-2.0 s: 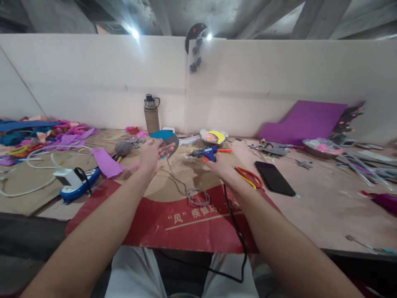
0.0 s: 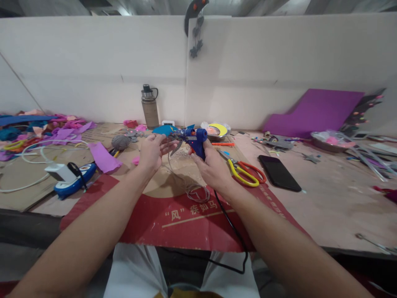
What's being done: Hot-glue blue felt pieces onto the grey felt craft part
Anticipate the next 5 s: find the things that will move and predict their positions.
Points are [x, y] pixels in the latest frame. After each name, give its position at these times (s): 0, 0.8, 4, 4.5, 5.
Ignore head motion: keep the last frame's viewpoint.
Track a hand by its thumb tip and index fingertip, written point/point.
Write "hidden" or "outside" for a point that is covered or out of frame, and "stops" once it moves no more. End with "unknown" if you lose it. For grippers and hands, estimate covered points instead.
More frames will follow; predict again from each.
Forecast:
blue hot glue gun: [195, 139] [197, 138] [209, 134] [205, 153] [212, 154]
right hand: [193, 153]/[189, 139] [193, 151]/[192, 136] [202, 145]/[203, 136] [204, 151]/[209, 154] [161, 147]/[171, 143]

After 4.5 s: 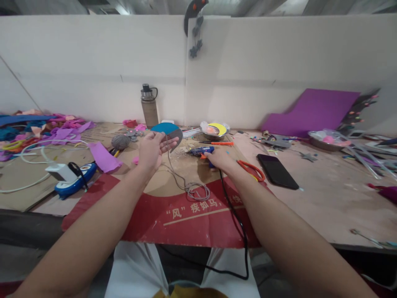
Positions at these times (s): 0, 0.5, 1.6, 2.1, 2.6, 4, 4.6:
blue and grey felt crescent: [169, 130] [166, 127] [176, 133] [176, 132] [177, 133] [175, 136] [174, 135]
blue hot glue gun: [205, 152] [213, 153] stops
grey yarn strand: [189, 186] [188, 184] [194, 180] stops
left hand: [166, 131]/[162, 135] [164, 130]/[160, 133] [171, 134]/[167, 137] [170, 134]/[169, 136] [170, 135]/[169, 137] stops
right hand: [203, 150]/[209, 154] [162, 147]/[171, 142] [190, 130]/[188, 133] [188, 129]/[186, 134] [188, 129]/[186, 135] [184, 133]/[184, 140] [183, 135]/[183, 141]

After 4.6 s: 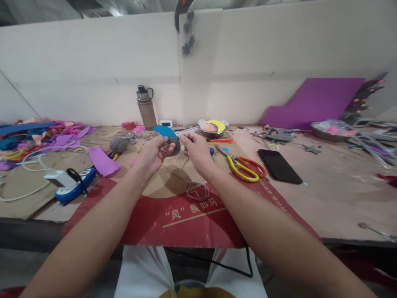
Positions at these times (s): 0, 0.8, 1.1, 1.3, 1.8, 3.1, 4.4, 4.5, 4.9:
blue and grey felt crescent: [170, 135] [169, 134] [171, 136] [173, 135] [171, 136] [178, 138] [171, 136] [170, 136] [174, 135]

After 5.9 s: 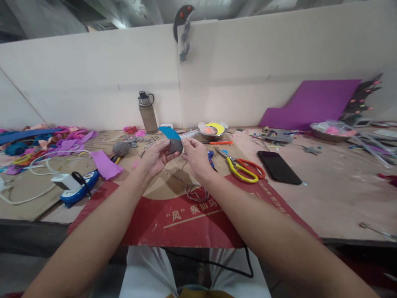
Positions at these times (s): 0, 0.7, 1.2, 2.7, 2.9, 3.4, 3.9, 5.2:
blue and grey felt crescent: [174, 138] [175, 138] [173, 139] [176, 137] [176, 137] [179, 136] [169, 136] [164, 134]
blue hot glue gun: [210, 156] [210, 156] [210, 156] [210, 156] [210, 156] [210, 156] [210, 156] [202, 153]
left hand: [170, 141]/[172, 140] [176, 144]/[176, 142] [173, 143]/[168, 143] [177, 143]/[172, 141] [176, 143]/[172, 142] [175, 141]/[171, 143] [164, 140]/[160, 142] [158, 138]/[155, 141]
right hand: [180, 137]/[183, 144] [183, 137]/[184, 142] [180, 139]/[179, 142] [178, 142]/[177, 142] [177, 142]/[176, 142] [177, 141]/[176, 143] [174, 146]/[174, 151] [204, 160]/[206, 161]

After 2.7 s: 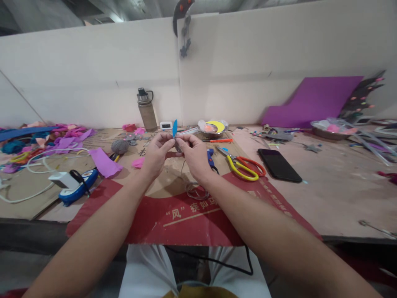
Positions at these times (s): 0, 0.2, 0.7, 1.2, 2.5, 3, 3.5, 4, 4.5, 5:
blue and grey felt crescent: [176, 135] [176, 135] [178, 134] [168, 134] [163, 132] [166, 134] [170, 135] stops
blue hot glue gun: [210, 154] [210, 154] [210, 154] [210, 154] [201, 151] [198, 132] [194, 137] stops
left hand: [176, 140]/[171, 139] [176, 140]/[172, 139] [175, 139]/[170, 141] [164, 138]/[160, 140] [157, 135]/[154, 139] [162, 136]/[159, 140] [167, 136]/[164, 139] stops
right hand: [178, 139]/[176, 140] [177, 139]/[176, 140] [177, 139]/[175, 140] [174, 144]/[173, 149] [204, 158]/[206, 159] [197, 146]/[203, 140] [193, 152]/[193, 143] [193, 153]/[191, 145] [193, 153]/[190, 145] [194, 151]/[192, 138]

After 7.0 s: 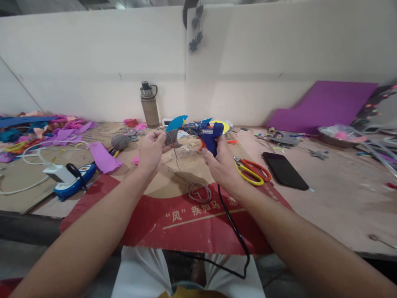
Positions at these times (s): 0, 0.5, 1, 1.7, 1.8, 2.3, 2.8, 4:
blue and grey felt crescent: [174, 128] [173, 127] [176, 130] [181, 131] stops
blue hot glue gun: [210, 133] [214, 133] [200, 152] hidden hidden hidden hidden hidden
left hand: [168, 131]/[165, 135] [167, 130]/[163, 136] [169, 135]/[169, 136] [175, 134]/[171, 137] [175, 134]/[171, 137] [176, 136]/[173, 137] [177, 136]/[174, 138] [177, 136]/[178, 136]
right hand: [204, 148]/[205, 135] [207, 146]/[209, 140] [198, 148]/[202, 150] [191, 136]/[191, 138] [193, 133]/[193, 137] [194, 131]/[192, 136] [193, 132]/[194, 137] [189, 134]/[190, 140]

